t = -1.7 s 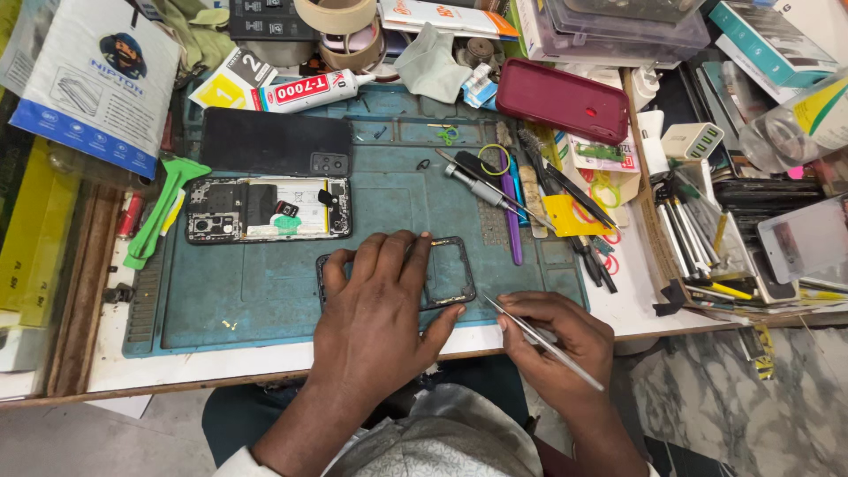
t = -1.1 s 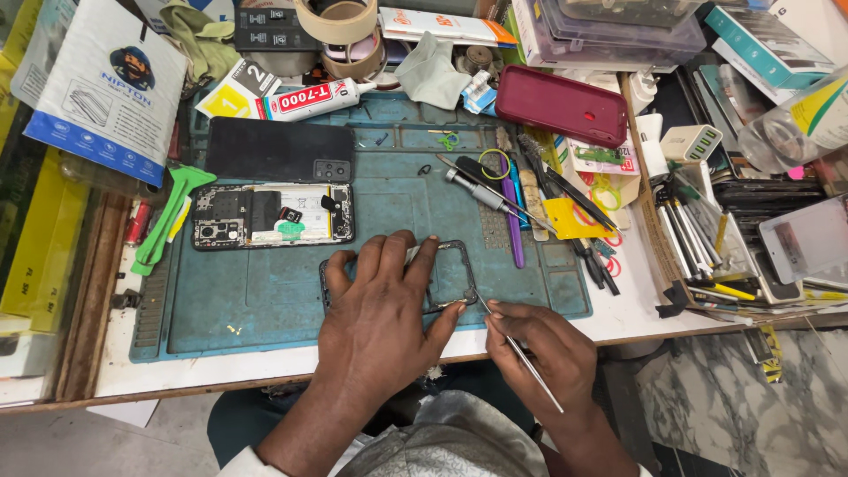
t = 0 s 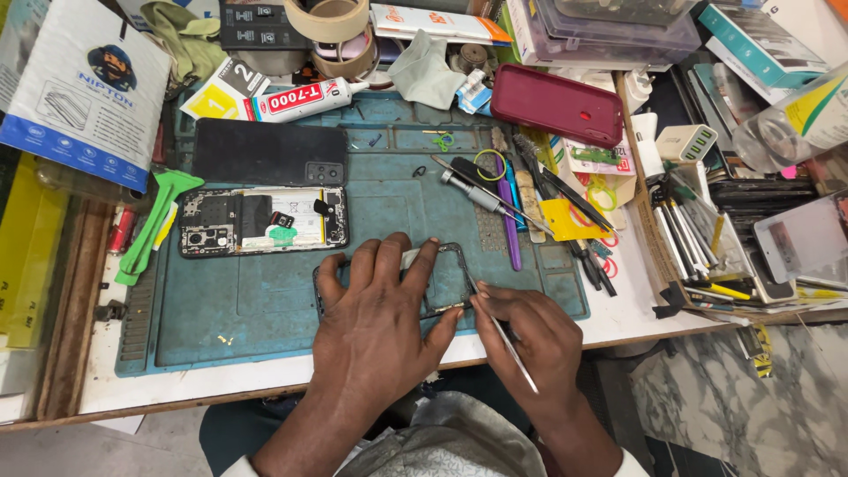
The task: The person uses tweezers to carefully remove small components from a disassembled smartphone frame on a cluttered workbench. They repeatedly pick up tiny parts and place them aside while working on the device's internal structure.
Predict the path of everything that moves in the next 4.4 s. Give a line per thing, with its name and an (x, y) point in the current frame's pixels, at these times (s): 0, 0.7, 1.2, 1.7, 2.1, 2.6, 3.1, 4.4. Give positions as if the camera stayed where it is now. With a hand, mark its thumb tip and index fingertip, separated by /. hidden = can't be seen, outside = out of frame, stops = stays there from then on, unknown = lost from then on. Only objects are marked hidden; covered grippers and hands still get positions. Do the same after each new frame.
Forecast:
metal tweezers: (504, 337) (509, 336) (513, 347) (525, 345) (554, 338) (527, 335) (516, 328) (587, 341)
black hollow phone frame: (392, 284) (393, 283) (394, 285) (394, 286) (396, 288) (396, 288) (394, 286) (396, 305)
left hand: (455, 312)/(427, 243) (456, 311)/(426, 241) (456, 313)/(427, 241) (457, 313)/(425, 241) (459, 313)/(426, 242) (457, 313)/(426, 241) (457, 313)/(426, 241) (426, 336)/(422, 332)
right hand: (480, 313)/(486, 303) (478, 307)/(488, 300) (480, 310)/(495, 311) (491, 309)/(505, 307) (517, 301)/(528, 300) (489, 309)/(502, 299) (484, 301)/(490, 296) (562, 333)/(558, 323)

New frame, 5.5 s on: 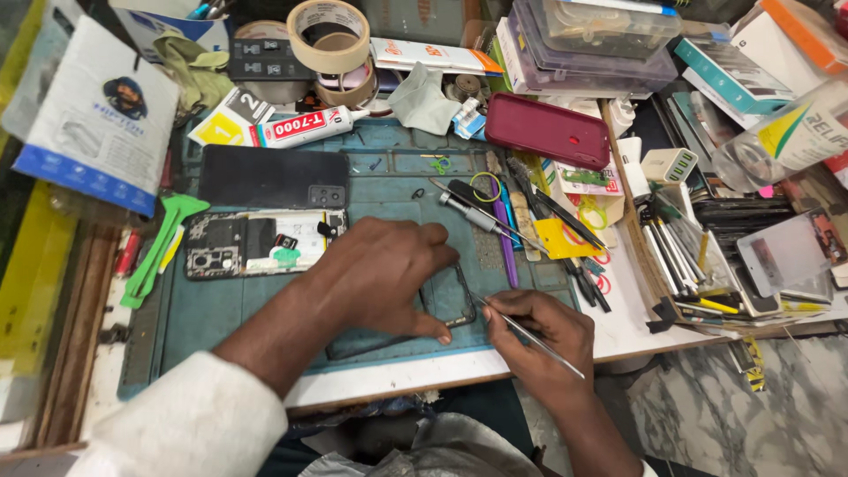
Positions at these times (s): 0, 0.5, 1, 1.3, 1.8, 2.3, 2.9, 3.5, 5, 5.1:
metal tweezers: (533, 338) (528, 338) (525, 340) (521, 337) (509, 334) (518, 335) (519, 344) (517, 346) (515, 343) (522, 344)
left hand: (437, 345)/(438, 270) (440, 342)/(447, 265) (441, 342)/(452, 259) stops

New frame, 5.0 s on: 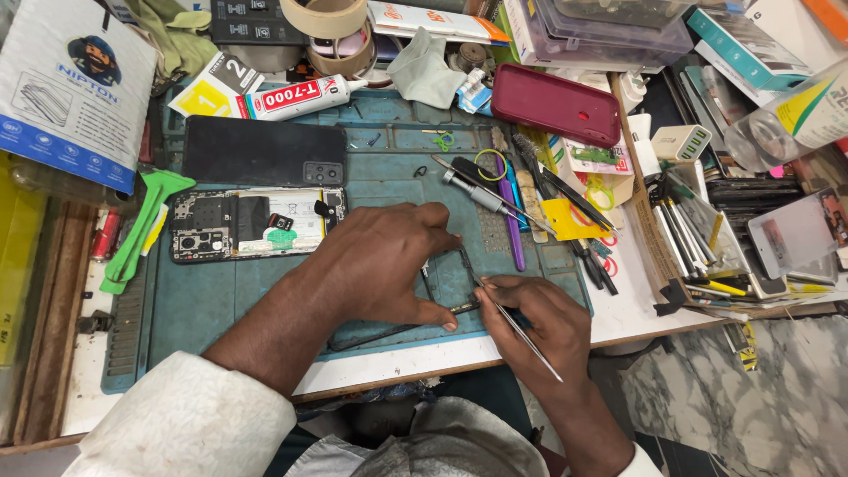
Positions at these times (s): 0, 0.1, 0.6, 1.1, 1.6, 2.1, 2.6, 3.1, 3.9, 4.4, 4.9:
left hand: (445, 335)/(455, 244) (445, 337)/(455, 246) (446, 336)/(456, 245) (446, 337)/(453, 248) (445, 336)/(455, 245) (447, 335)/(456, 246) (460, 276)/(460, 267) (467, 269)/(470, 260) (463, 254)/(466, 237) (448, 204)/(439, 192) (445, 257)/(443, 243)
right hand: (482, 299)/(495, 298) (486, 298)/(499, 299) (485, 296)/(497, 295) (485, 297)/(499, 297) (483, 297)/(498, 298) (488, 291)/(500, 289) (477, 304)/(490, 294) (476, 302)/(489, 294) (475, 303)/(486, 294) (476, 302)/(489, 292) (483, 289)/(493, 280)

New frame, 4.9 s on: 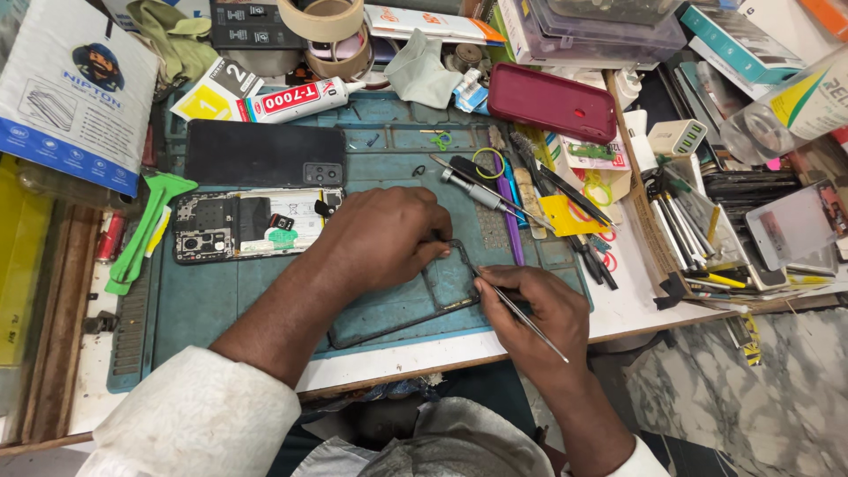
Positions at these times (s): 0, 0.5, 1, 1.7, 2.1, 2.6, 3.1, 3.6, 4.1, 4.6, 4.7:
metal tweezers: (522, 315) (502, 318) (528, 305) (524, 301) (527, 298) (518, 294) (503, 289) (530, 270) (551, 287) (536, 310) (535, 308)
left hand: (443, 254)/(440, 241) (440, 254)/(435, 246) (441, 253)/(436, 244) (437, 252)/(433, 243) (435, 251)/(432, 244) (435, 252)/(431, 243) (435, 252)/(432, 243) (436, 254)/(430, 243) (421, 267)/(420, 240) (367, 343)/(341, 286) (345, 348)/(312, 286)
right hand: (481, 286)/(491, 277) (474, 282)/(478, 276) (480, 277)/(493, 275) (476, 272)/(488, 273) (474, 268)/(485, 270) (472, 268)/(484, 265) (468, 265)/(473, 252) (473, 256)/(481, 242) (504, 269)/(509, 247) (487, 287)/(489, 267) (486, 287)/(488, 266)

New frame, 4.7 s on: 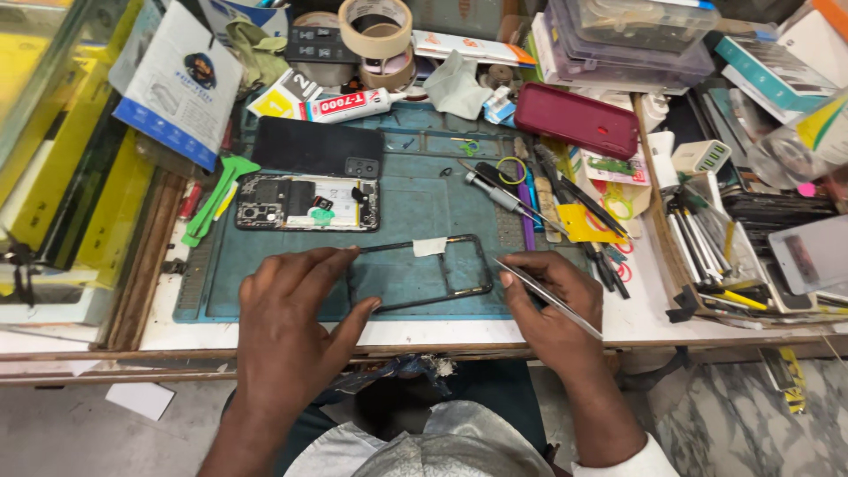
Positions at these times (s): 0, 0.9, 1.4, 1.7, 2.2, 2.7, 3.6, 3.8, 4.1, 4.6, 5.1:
metal tweezers: (549, 298) (527, 309) (530, 307) (544, 302) (550, 293) (553, 290) (527, 299) (519, 299) (508, 305) (522, 295) (508, 304)
black hollow phone frame: (419, 274) (409, 272) (409, 272) (409, 272) (417, 270) (417, 274) (394, 277) stops
left hand: (376, 306)/(355, 249) (330, 317)/(329, 304) (347, 316)/(332, 281) (366, 319)/(338, 262) (460, 302)/(430, 234) (451, 312)/(439, 238) (463, 309)/(427, 239) (463, 304)/(427, 238) (463, 301)/(436, 233) stops
right hand: (504, 276)/(508, 258) (488, 284)/(494, 264) (492, 282)/(498, 261) (505, 278)/(510, 258) (507, 273)/(513, 255) (513, 274)/(518, 258) (484, 278)/(491, 269) (482, 278)/(486, 267) (476, 279)/(480, 266) (482, 274)/(486, 264) (477, 281)/(478, 263)

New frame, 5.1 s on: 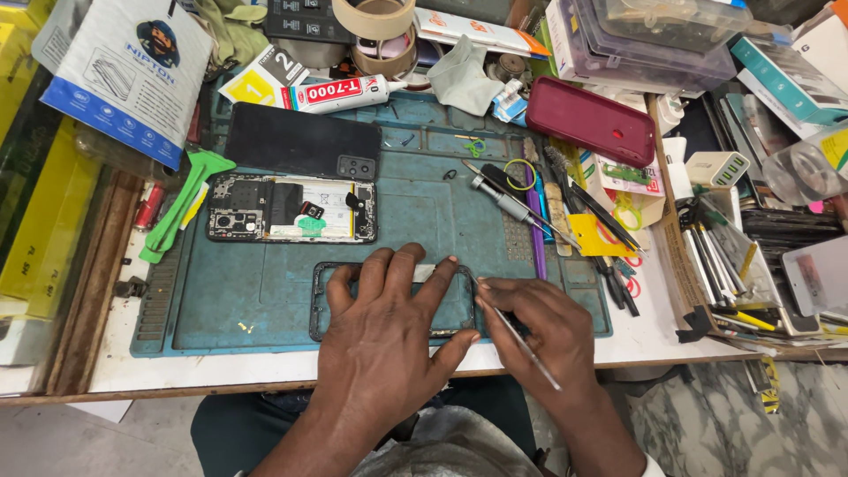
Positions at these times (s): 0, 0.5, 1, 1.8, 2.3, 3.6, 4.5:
metal tweezers: (519, 341) (523, 336) (525, 331) (520, 336) (513, 336) (529, 323) (532, 319)
right hand: (484, 310)/(486, 292) (488, 306)/(490, 293) (486, 304)/(491, 291) (482, 307)/(487, 296) (480, 306)/(480, 288) (483, 296)/(488, 285) (482, 293)/(488, 287)

